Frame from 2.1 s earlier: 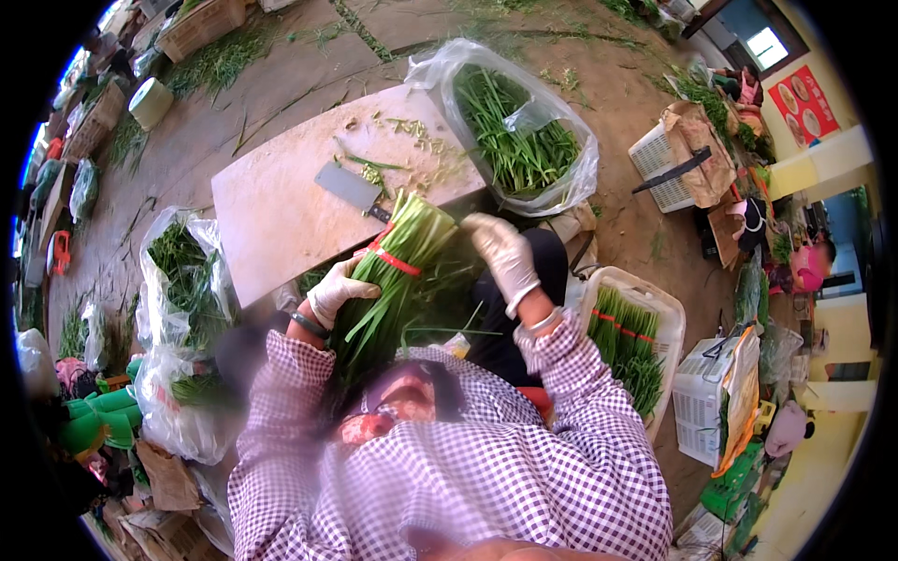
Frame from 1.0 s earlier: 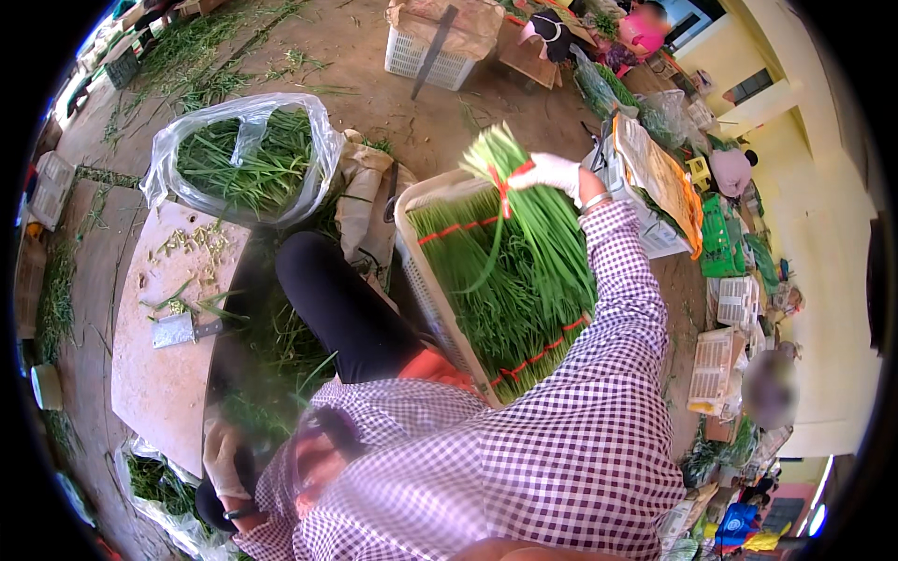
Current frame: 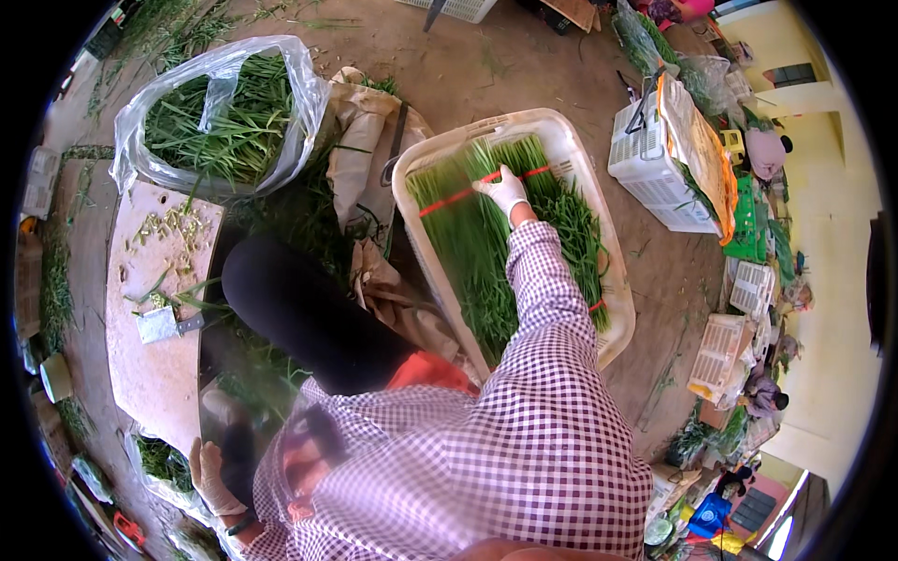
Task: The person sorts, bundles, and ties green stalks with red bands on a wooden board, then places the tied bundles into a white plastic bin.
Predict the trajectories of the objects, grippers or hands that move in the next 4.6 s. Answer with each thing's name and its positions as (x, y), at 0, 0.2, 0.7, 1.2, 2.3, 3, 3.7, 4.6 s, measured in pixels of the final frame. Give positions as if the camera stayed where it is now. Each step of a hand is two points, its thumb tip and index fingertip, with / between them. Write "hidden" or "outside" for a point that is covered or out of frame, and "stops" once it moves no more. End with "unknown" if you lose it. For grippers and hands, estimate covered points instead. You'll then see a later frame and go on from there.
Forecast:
green stalk bundle tied with red band: (498, 229) (496, 225) (493, 219) (500, 235) (528, 213) (507, 220) (498, 226) (503, 201)
left hand: (202, 449)/(197, 437) (203, 427)/(198, 415) (208, 428)/(204, 417) (212, 409)/(208, 394) (213, 414)/(212, 399) (219, 412)/(218, 397) (216, 419)/(216, 405) (224, 406)/(224, 394)
right hand: (473, 183)/(503, 164) (475, 181)/(503, 163) (465, 209)/(504, 176) (505, 228)/(531, 206) (492, 194)/(516, 166) (487, 204)/(507, 173) (483, 200)/(512, 171) (519, 266)/(551, 233)

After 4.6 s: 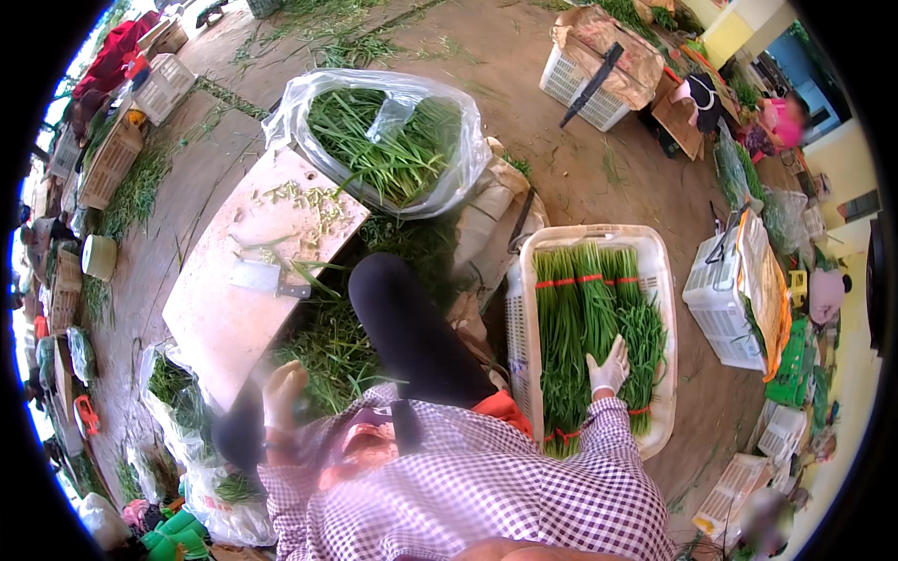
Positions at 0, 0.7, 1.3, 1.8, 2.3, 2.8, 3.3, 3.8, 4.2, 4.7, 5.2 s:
loose bunch of green stalks: (361, 140) (361, 140) (361, 140) (369, 136) (356, 137) (343, 136) (354, 138) (347, 138) (352, 137) (350, 141) (345, 141)
left hand: (296, 371)/(297, 362) (351, 274)/(353, 259) (383, 222)/(384, 212) (389, 157)/(393, 167) (392, 164)/(399, 171) (355, 158)/(368, 163) (385, 166)/(387, 169) (372, 170)/(377, 173) (379, 171)/(384, 175) (384, 178)/(386, 181) (375, 176)/(377, 179)
right hand: (591, 358)/(625, 337) (461, 198)/(474, 158) (420, 176)/(436, 143) (418, 161)/(432, 146) (402, 177)/(403, 166) (396, 166)/(407, 173) (393, 186)/(399, 188) (422, 172)/(430, 167) (404, 171)/(411, 169) (417, 172)/(421, 142) (402, 176)/(415, 138)

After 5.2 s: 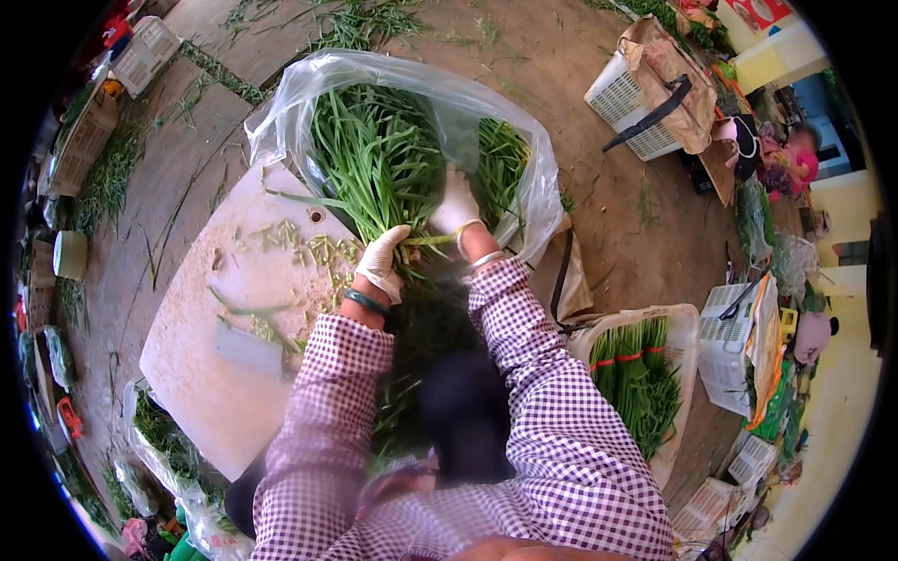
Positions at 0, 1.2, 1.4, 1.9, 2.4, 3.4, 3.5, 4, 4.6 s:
loose bunch of green stalks: (369, 171) (367, 182) (284, 174) (243, 345) (248, 358) (225, 348) (235, 343) (240, 352) (240, 352)
cleaver with black handle: (254, 351) (254, 351) hidden hidden hidden (303, 258) stops
wooden cutting board: (250, 316) (250, 316) (250, 316) (250, 316) (250, 316) (250, 316) (250, 316) (257, 310) (264, 301)
left hand: (407, 225)/(409, 228) (388, 246)/(392, 248) (305, 277)/(312, 270) (303, 414)/(309, 414) (299, 419)/(306, 419) (276, 404)/(282, 399) (284, 396)/(288, 392) (235, 415)/(223, 415) (256, 403)/(246, 398)
right hand: (435, 214)/(457, 162) (422, 215)/(459, 169) (425, 216)/(461, 171) (432, 210)/(464, 170) (402, 243)/(406, 226) (353, 303)/(355, 280) (354, 298)/(352, 277) (311, 343)/(317, 332) (285, 331)/(297, 307)

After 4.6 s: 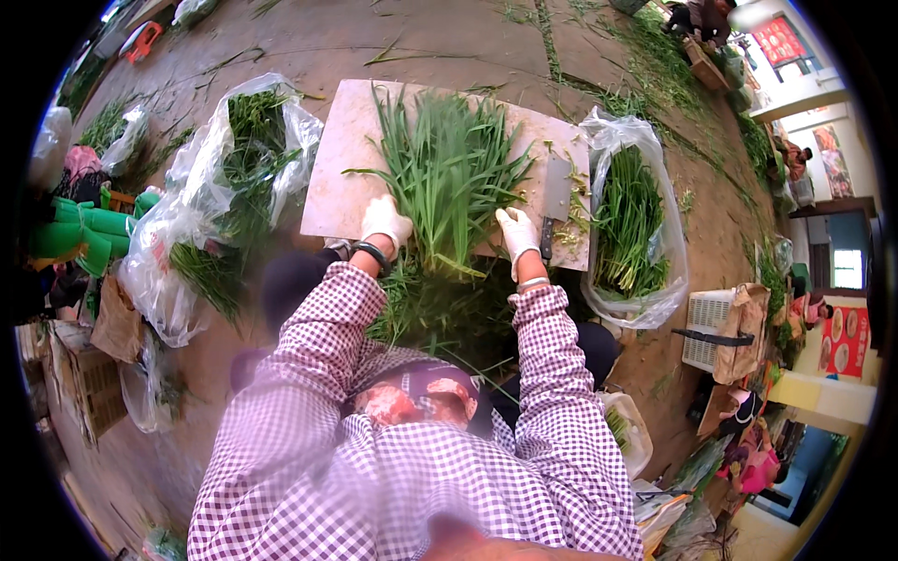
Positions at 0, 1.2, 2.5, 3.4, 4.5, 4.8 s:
loose bunch of green stalks: (443, 180) (494, 133) (519, 162) (564, 187) (583, 226) (595, 237)
left hand: (404, 216)/(392, 204) (467, 222)/(479, 158) (439, 165)/(434, 139) (436, 172)/(463, 182) (467, 229)/(483, 214) (481, 265)/(493, 259)
right hand: (496, 210)/(506, 208) (470, 212)/(502, 148) (528, 151)/(534, 141) (665, 172)/(656, 172) (671, 203)/(664, 199) (692, 215)/(687, 206)

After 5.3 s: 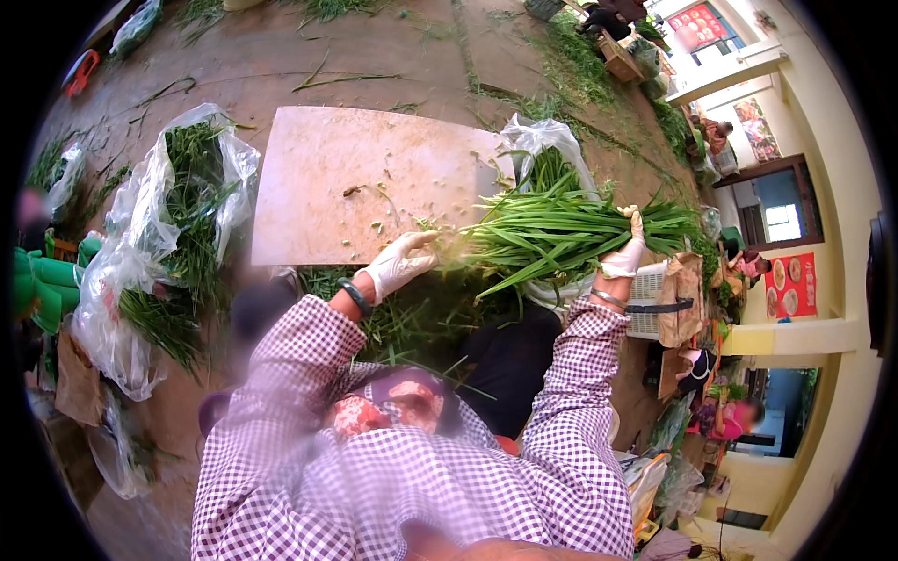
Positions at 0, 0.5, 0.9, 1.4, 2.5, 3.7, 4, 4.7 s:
loose bunch of green stalks: (564, 236) (555, 238) (542, 245) (552, 256) (531, 266) (547, 265) (546, 270) (545, 276)
left hand: (433, 265)/(431, 244) (404, 246)/(406, 247) (444, 256)/(446, 256) (418, 283)/(416, 276) (472, 295)/(481, 285) (463, 297)/(473, 286) (468, 299)/(464, 288) (476, 300)/(480, 298)
right hand: (637, 213)/(632, 211) (632, 211)/(626, 203) (605, 216)/(603, 206) (616, 226)/(615, 217) (606, 250)/(599, 248) (626, 260)/(619, 254) stops

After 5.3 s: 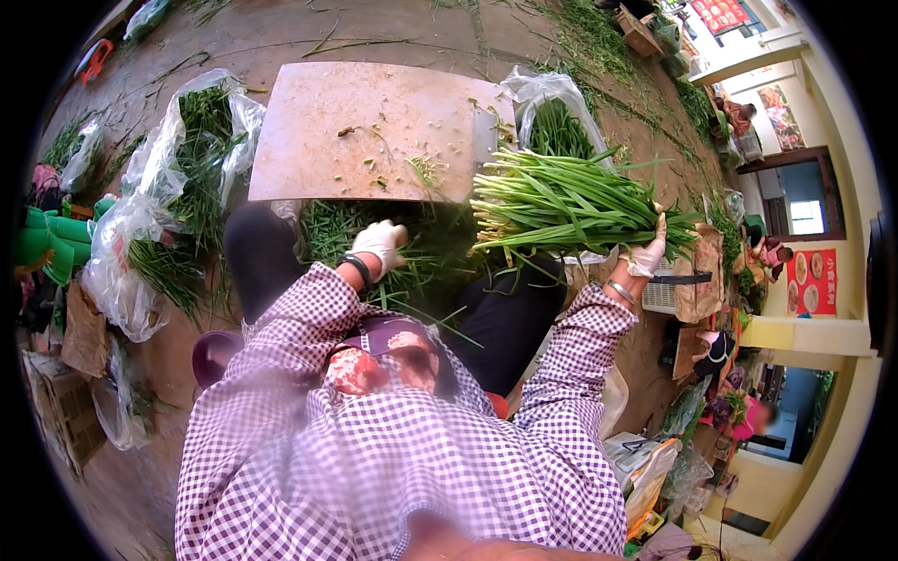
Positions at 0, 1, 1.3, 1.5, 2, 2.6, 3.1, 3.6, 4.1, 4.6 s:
loose bunch of green stalks: (572, 208) (549, 213) (539, 210) (537, 219) (544, 226) (548, 220) (554, 216) (548, 216) (544, 227) (544, 225)
left hand: (401, 255)/(402, 237) (470, 243)/(473, 234) (471, 241)/(478, 233) (473, 241)/(482, 235) (470, 251)/(477, 245) (449, 255)/(455, 255) (453, 256)/(460, 243) (454, 249)/(453, 237) (467, 259)/(470, 249) (459, 255)/(463, 245)
right hand: (662, 210)/(655, 202) (635, 203)/(628, 196) (632, 203)/(625, 195) (628, 204)/(622, 197) (630, 207)/(624, 200) (639, 208)/(634, 200) (646, 206)/(640, 197) (646, 209)/(635, 198) (639, 209)/(631, 198) (641, 202)/(632, 193)

